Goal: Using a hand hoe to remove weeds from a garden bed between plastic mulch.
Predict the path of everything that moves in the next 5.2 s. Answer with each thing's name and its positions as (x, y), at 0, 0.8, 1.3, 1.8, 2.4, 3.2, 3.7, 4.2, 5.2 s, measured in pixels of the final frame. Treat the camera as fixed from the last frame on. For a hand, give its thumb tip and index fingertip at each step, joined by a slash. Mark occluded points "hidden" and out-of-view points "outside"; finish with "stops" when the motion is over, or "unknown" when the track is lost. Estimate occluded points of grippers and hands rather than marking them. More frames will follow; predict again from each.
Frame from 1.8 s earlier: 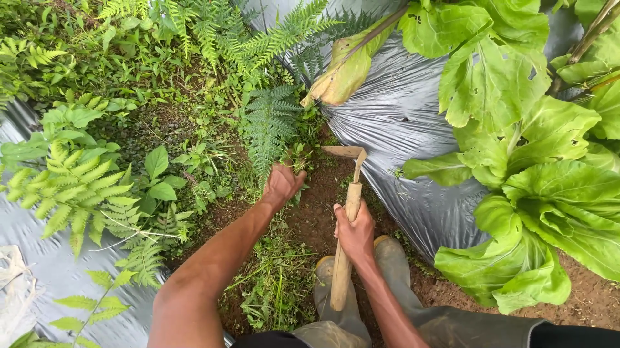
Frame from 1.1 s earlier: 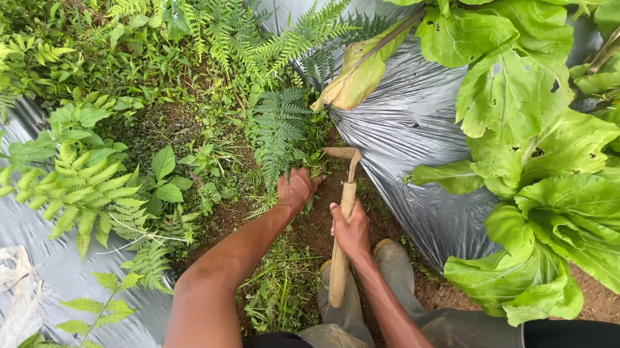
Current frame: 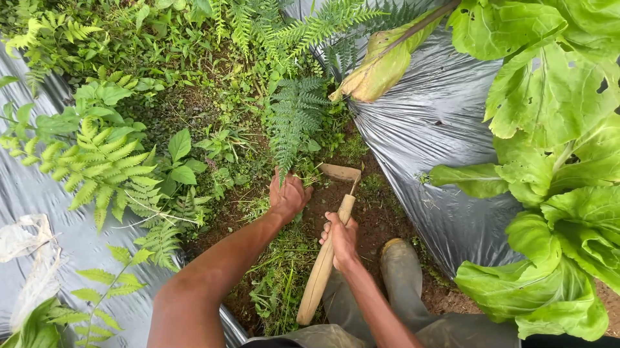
hand hoe with wooden handle: (344, 212) (348, 197) (338, 192) (331, 194) (324, 210) (336, 194) (337, 214) (328, 228) (325, 220)
small clump of green weeds: (307, 174) (305, 177) (309, 195) (300, 205) hidden hidden hidden hidden hidden
left hand: (295, 194)/(305, 190) (307, 193)/(311, 175) (293, 204)/(299, 207) (309, 223)/(292, 213) (290, 201)/(278, 179) (298, 218)/(295, 205) (301, 220)/(310, 198) (283, 217)/(292, 220) (289, 216)/(286, 192)
right hand: (328, 211)/(331, 217) (332, 194)/(335, 200) (322, 190)/(323, 196) (318, 193)/(322, 201) (311, 213)/(313, 219) (319, 197)/(321, 205) (321, 214)/(323, 221) (316, 227)/(319, 234) (313, 224)/(317, 230)

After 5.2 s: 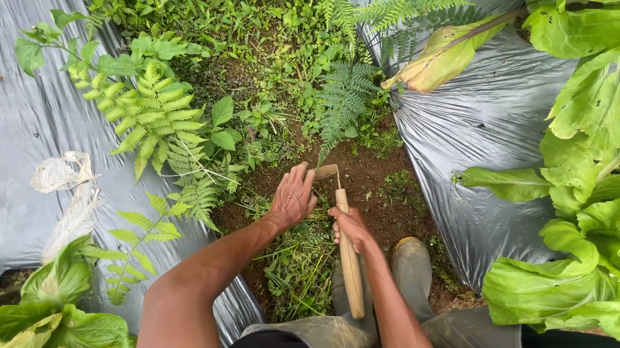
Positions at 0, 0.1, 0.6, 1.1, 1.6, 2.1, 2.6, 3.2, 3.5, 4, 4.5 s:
hand hoe with wooden handle: (343, 207) (344, 209) (376, 190) (367, 200) (404, 177) (414, 187) (415, 189) (429, 192) (424, 188) (408, 179) (405, 172)
left hand: (312, 197)/(311, 173) (313, 193)/(309, 162) (331, 178)/(303, 157) (327, 189)/(320, 184) (318, 201)/(318, 194) (402, 146)/(382, 134) (377, 149)/(371, 151) (389, 158)/(378, 154) (383, 162)/(371, 168) (380, 119)/(377, 118) (344, 120)/(361, 107)
right hand: (331, 209)/(333, 217) (333, 214)/(335, 221) (364, 200)/(366, 205) (359, 210)/(361, 211) (390, 180)/(394, 182) (398, 187)/(401, 193) (399, 190)/(403, 196) (411, 191)/(413, 197) (406, 188)/(408, 194) (393, 181)/(397, 188) (390, 170)/(393, 176)

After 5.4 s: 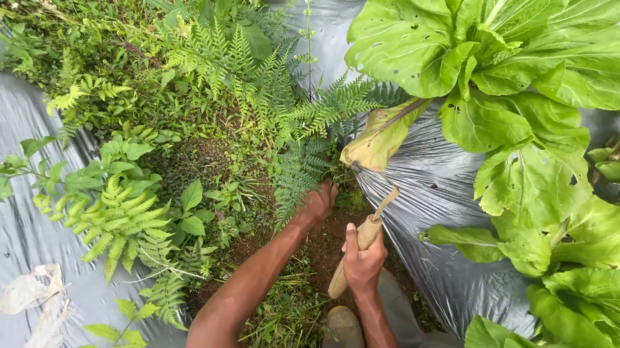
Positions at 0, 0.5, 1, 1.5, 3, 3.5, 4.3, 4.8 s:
hand hoe with wooden handle: (367, 232) (367, 238) (357, 231) (361, 231) (362, 230) (356, 230) (363, 237) (352, 237)
left hand: (315, 197)/(336, 185) (307, 202)/(338, 188) (313, 200)/(338, 186) (311, 197)/(335, 189) (314, 208)/(320, 190) (335, 195)/(329, 203) (312, 205)/(336, 196) (318, 214)/(330, 203)
right hand: (350, 228)/(356, 226) (350, 231)/(354, 237) (345, 234)/(349, 239) (348, 236)/(354, 233) (347, 231)/(352, 238) (347, 235)/(351, 234) (350, 236)/(355, 240) (346, 240)/(351, 240)

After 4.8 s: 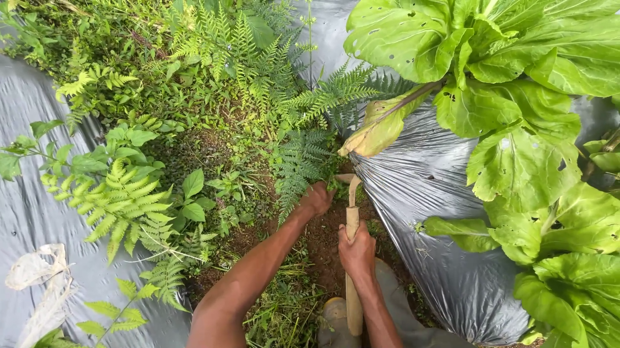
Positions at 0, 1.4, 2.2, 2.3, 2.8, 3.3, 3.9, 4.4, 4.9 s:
hand hoe with wooden handle: (353, 223) (369, 220) (362, 224) (359, 226) (355, 228) (356, 225) (351, 218) (352, 216) (349, 210)
left hand: (320, 206)/(332, 196) (361, 179)/(330, 167) (339, 178)/(329, 180) (338, 184)/(329, 180) (308, 206)/(314, 190) (326, 211)/(320, 200) (295, 221)/(316, 212) (321, 198)/(327, 181) (316, 196)/(316, 187)
right hand: (346, 226)/(351, 226) (356, 219)/(356, 224) (350, 223)/(349, 229) (346, 224)/(347, 230) (343, 227)/(344, 235) (343, 223)/(346, 228) (340, 217)/(340, 224) (340, 214)/(340, 222) (334, 209)/(339, 212)

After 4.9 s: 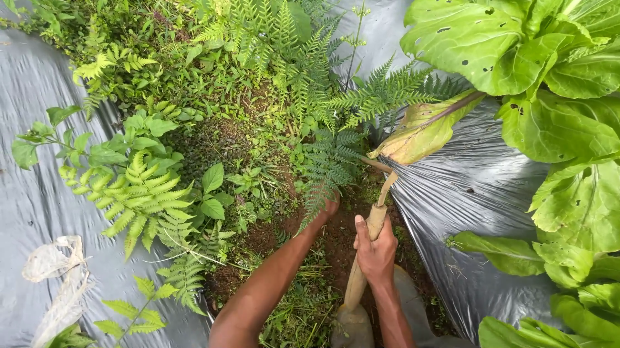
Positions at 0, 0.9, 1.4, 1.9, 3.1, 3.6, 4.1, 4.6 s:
hand hoe with wooden handle: (374, 221) (363, 215) (393, 226) (377, 221) (379, 224) (409, 227) (383, 221) (383, 224)
left hand: (332, 196)/(333, 186) (324, 202)/(337, 188) (342, 197)/(365, 183) (332, 194)/(355, 181) (360, 208)/(357, 191) (325, 181)/(358, 160) (363, 173)/(347, 165) (359, 174)/(347, 183)
right hand: (359, 219)/(362, 222) (352, 214)/(352, 224) (379, 219)/(380, 224) (364, 222)/(371, 218) (365, 223)/(367, 226) (392, 222)/(394, 225) (372, 220)/(376, 221) (369, 222)/(374, 219)

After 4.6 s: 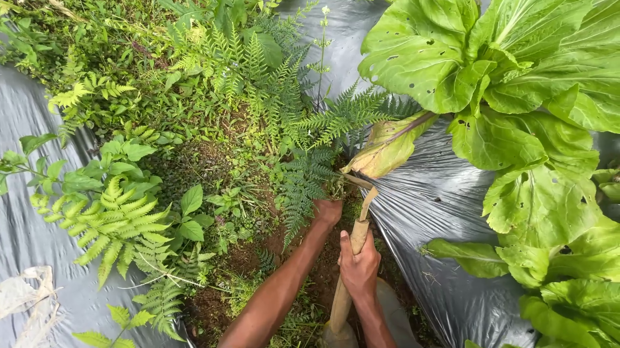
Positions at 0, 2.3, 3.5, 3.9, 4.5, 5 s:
hand hoe with wooden handle: (357, 237) (343, 230) (350, 234) (355, 236) (355, 238) (361, 242)
left hand: (336, 190)/(325, 199) (338, 203)/(320, 198) (310, 234)/(327, 212) (316, 225)/(332, 207) (290, 208)/(302, 208) (330, 237)/(325, 205)

